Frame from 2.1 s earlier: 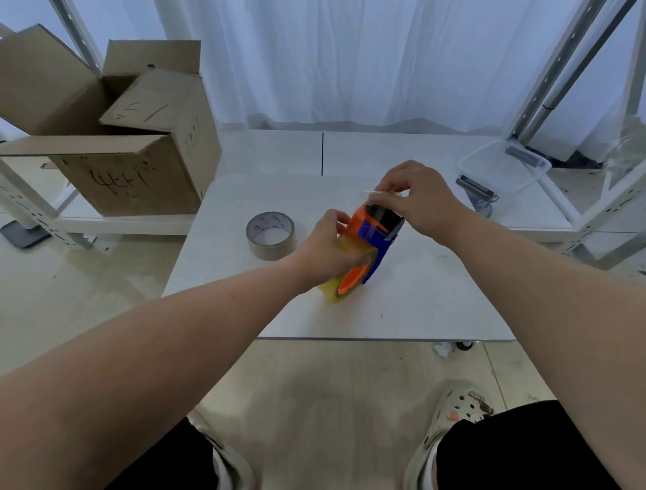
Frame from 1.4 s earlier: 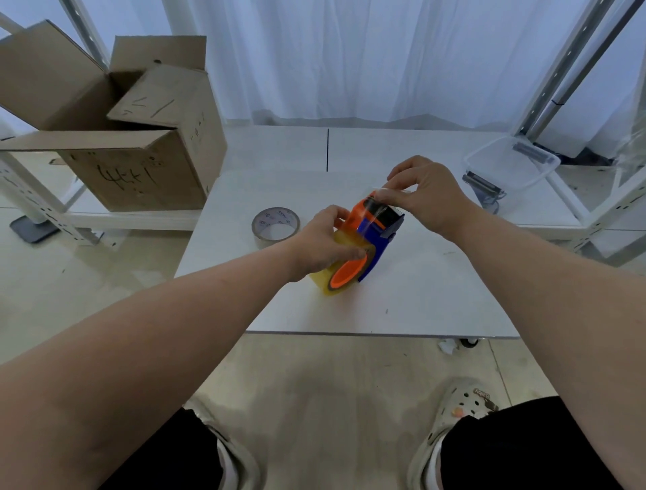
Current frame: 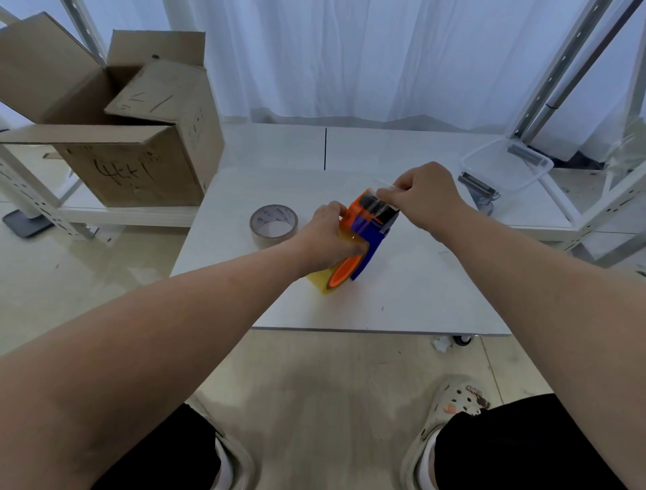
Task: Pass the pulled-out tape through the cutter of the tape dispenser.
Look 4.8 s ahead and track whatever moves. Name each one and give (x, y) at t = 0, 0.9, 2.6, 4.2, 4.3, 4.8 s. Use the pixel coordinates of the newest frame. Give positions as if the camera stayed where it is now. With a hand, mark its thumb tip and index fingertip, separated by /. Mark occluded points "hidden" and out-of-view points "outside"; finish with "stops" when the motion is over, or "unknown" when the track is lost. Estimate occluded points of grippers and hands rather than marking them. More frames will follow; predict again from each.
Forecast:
orange and blue tape dispenser: (364, 228) (337, 266) (348, 197) (338, 212) (341, 211) (349, 213)
yellowish clear tape roll: (336, 267) (354, 262) (389, 230) (359, 237) (361, 237) (367, 243)
left hand: (369, 245)/(351, 214) (338, 243)/(337, 253) (369, 231)/(365, 239) (365, 256)/(338, 219) (363, 257)/(338, 221) (368, 265)/(344, 230)
right hand: (377, 184)/(392, 200) (360, 177)/(370, 188) (388, 152)/(393, 156) (404, 199)/(405, 188) (410, 203)/(405, 195) (412, 203)/(429, 210)

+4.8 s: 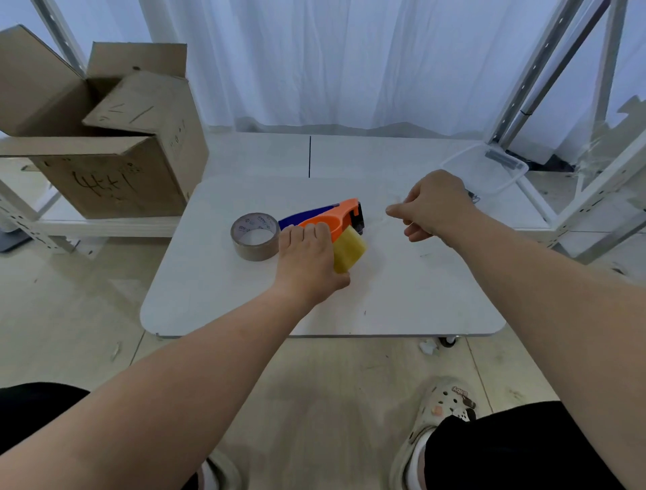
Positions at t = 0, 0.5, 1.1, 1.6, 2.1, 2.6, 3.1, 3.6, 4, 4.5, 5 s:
orange and blue tape dispenser: (328, 219) (335, 223) (318, 227) (336, 261) (366, 276) (330, 258) (326, 266) (343, 250) (335, 236) stops
yellowish clear tape roll: (347, 249) (346, 254) (349, 258) (361, 263) (348, 274) (306, 255) (292, 261) (313, 265) (311, 277) (317, 267) (316, 265)
left hand: (348, 270)/(324, 236) (354, 283)/(325, 229) (365, 269)/(332, 234) (320, 238)/(328, 241) (346, 223)/(337, 247) (318, 254)/(305, 227) (321, 247)/(300, 232) (313, 245)/(305, 255) (341, 270)/(326, 228) (337, 268)/(317, 236) (334, 262)/(315, 233)
right hand: (388, 209)/(405, 214) (387, 219)/(380, 211) (354, 189)/(361, 178) (356, 191)/(358, 179) (343, 201)/(343, 189) (345, 207)/(355, 195) (349, 204)/(363, 204) (362, 221)/(364, 228) (344, 186)/(349, 192) (364, 191)/(361, 198) (379, 201)/(378, 202)

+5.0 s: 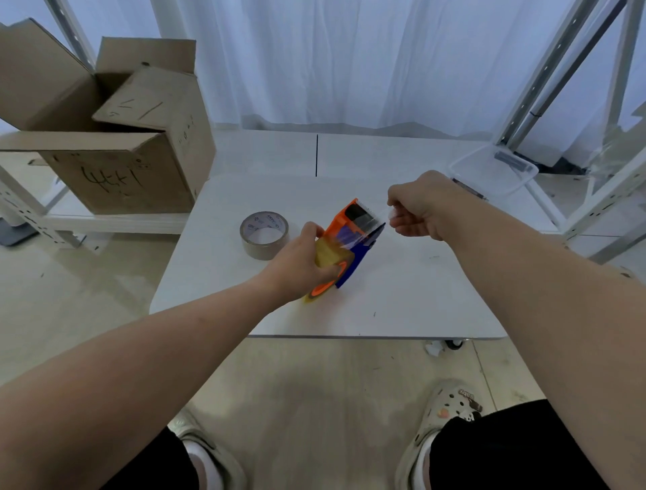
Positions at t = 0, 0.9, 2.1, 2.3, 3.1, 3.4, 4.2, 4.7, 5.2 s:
orange and blue tape dispenser: (350, 237) (332, 241) (316, 233) (321, 240) (318, 234) (314, 236) (305, 234) (307, 236) (324, 227)
yellowish clear tape roll: (327, 266) (307, 269) (286, 247) (296, 249) (286, 272) (284, 273) (281, 271) (279, 277) (306, 266)
left hand: (346, 263)/(326, 233) (322, 267)/(313, 234) (304, 257)/(298, 218) (302, 266)/(304, 226) (331, 252)/(308, 211) (335, 247)/(313, 215) (326, 237)/(300, 213) (326, 243)/(301, 217) (338, 232)/(319, 200)
right hand: (393, 202)/(391, 203) (365, 187)/(372, 192) (366, 180)/(371, 190) (371, 188)/(373, 191) (363, 179)/(356, 192) (349, 166)/(356, 169) (361, 149)/(364, 155) (374, 154)/(376, 157) (386, 191)/(394, 197)

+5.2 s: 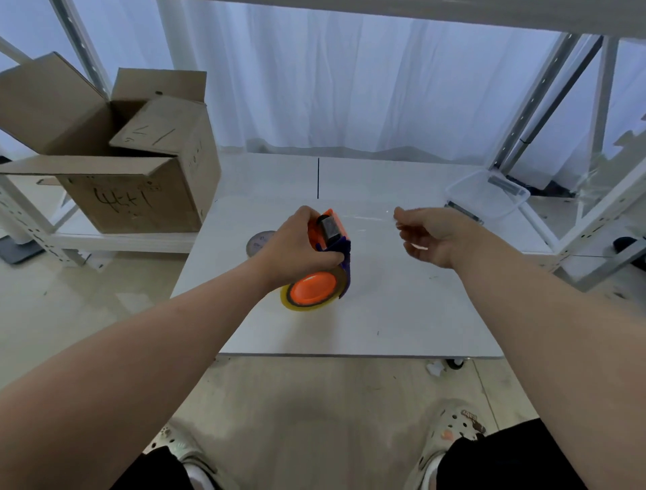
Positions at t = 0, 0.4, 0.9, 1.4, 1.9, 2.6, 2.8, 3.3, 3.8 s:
orange and blue tape dispenser: (331, 249) (354, 259) (332, 265) (319, 259) (321, 250) (367, 228) (364, 232) (369, 227) (377, 227)
yellowish clear tape roll: (313, 286) (359, 288) (343, 291) (331, 287) (337, 282) (374, 258) (369, 260) (371, 256) (369, 251)
brown tape roll: (260, 245) (260, 245) (260, 245) (260, 245) (260, 245) (276, 252) (278, 252) (287, 223) (287, 223)
left hand: (345, 253)/(326, 223) (359, 260)/(337, 230) (320, 274)/(327, 240) (294, 279)/(302, 245) (312, 257)/(314, 231) (306, 245)/(279, 235) (290, 247)/(280, 251) (337, 229)/(325, 215) (352, 251)/(353, 231)
right hand: (388, 215)/(396, 221) (379, 241)/(377, 248) (344, 245)/(347, 248) (356, 236)/(359, 233) (328, 263)/(328, 233) (380, 241)/(380, 222) (380, 244)/(389, 214) (380, 241)/(386, 223) (389, 238)/(389, 229)

